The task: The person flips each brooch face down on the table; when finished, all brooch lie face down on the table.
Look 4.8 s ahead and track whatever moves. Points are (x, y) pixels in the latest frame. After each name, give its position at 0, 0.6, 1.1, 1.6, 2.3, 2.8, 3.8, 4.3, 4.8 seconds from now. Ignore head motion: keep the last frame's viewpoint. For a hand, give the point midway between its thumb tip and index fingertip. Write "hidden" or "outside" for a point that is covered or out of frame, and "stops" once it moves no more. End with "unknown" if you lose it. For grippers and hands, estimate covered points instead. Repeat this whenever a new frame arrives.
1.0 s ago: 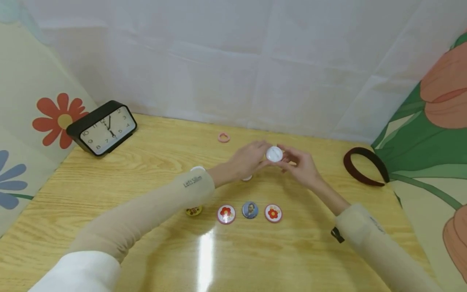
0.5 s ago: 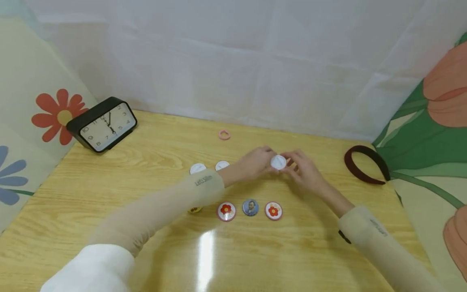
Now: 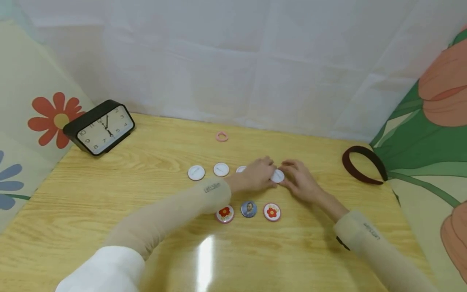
yellow picture brooch: (191, 210) (191, 210) (191, 210) (191, 210) (191, 210) (191, 210) (191, 209) (192, 209) (195, 199)
left hand: (260, 177) (216, 180) (176, 203) (168, 207) (171, 207) (174, 209) (175, 211) (176, 209) (179, 196)
right hand: (263, 175) (247, 175) (191, 203) (185, 207) (184, 210) (182, 209) (180, 208) (179, 207) (182, 199)

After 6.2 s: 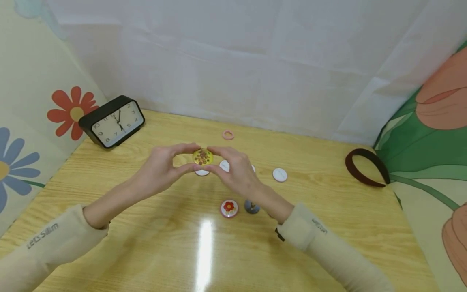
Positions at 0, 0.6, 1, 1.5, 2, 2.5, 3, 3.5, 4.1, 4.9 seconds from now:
yellow picture brooch: (203, 157) (203, 158) (205, 158) (202, 160) (199, 175) (195, 200) stops
left hand: (185, 158) (189, 161) (189, 159) (185, 161) (183, 174) (179, 198) (181, 200) (184, 190) (211, 194) (211, 207)
right hand: (192, 158) (195, 161) (196, 161) (190, 161) (188, 174) (182, 198) (183, 200) (188, 193) (219, 194) (217, 204)

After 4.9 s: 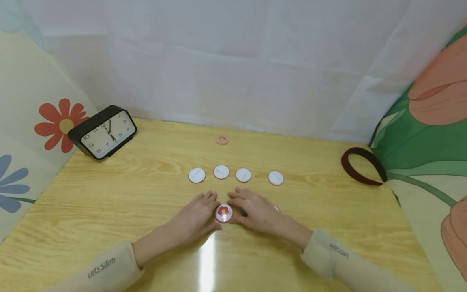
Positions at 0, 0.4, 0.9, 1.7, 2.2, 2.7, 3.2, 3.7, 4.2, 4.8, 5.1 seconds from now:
red flower brooch: (224, 213) (224, 212) (224, 212) (227, 194) (228, 174) (226, 169) (231, 173) (229, 170) (227, 174) (225, 184) (224, 193)
left hand: (206, 214) (207, 212) (207, 211) (211, 194) (212, 175) (212, 170) (216, 173) (213, 171) (212, 175) (210, 185) (209, 193)
right hand: (213, 210) (213, 210) (212, 210) (214, 191) (216, 174) (216, 171) (220, 170) (218, 165) (216, 174) (212, 184) (212, 193)

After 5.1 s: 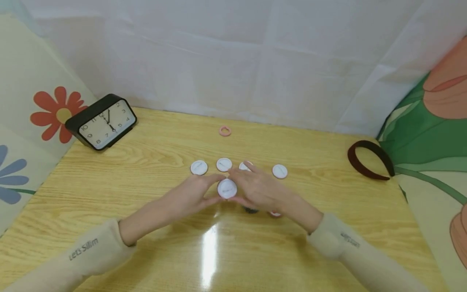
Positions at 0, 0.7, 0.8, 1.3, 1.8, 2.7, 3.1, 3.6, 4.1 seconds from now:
red flower brooch: (227, 189) (222, 199) (222, 199) (222, 200) hidden hidden hidden hidden (225, 202)
blue portrait brooch: (251, 208) (251, 208) (251, 208) (251, 208) (251, 208) (253, 208) (254, 210) (256, 194) (261, 180)
left hand: (212, 188) (206, 197) (206, 197) (209, 196) (230, 188) (234, 205) (236, 207) (239, 194) (243, 178)
right hand: (214, 187) (209, 197) (209, 198) (211, 195) (240, 190) (242, 207) (238, 207) (240, 192) (245, 178)

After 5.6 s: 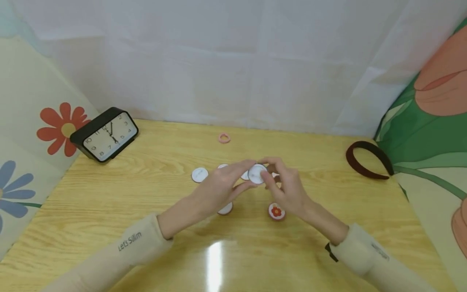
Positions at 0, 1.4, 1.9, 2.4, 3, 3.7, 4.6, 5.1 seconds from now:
blue portrait brooch: (258, 174) (252, 209) stops
red flower brooch: (277, 212) (277, 212) (277, 212) (277, 212) (278, 211) (280, 210) (287, 177) (294, 164)
left hand: (241, 174) (234, 205) (240, 203) (257, 203) (256, 209) (259, 210) (268, 177) (276, 169)
right hand: (244, 170) (235, 207) (242, 201) (264, 206) (265, 209) (265, 208) (274, 176) (280, 167)

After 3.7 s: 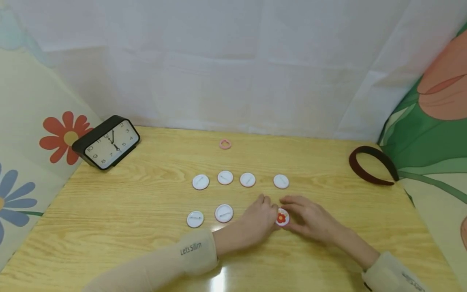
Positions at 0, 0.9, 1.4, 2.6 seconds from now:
red flower brooch: (281, 217) (287, 184) (293, 170) (290, 183)
left hand: (261, 216) (269, 184) (276, 175) (272, 184)
right hand: (267, 215) (274, 182) (280, 173) (277, 183)

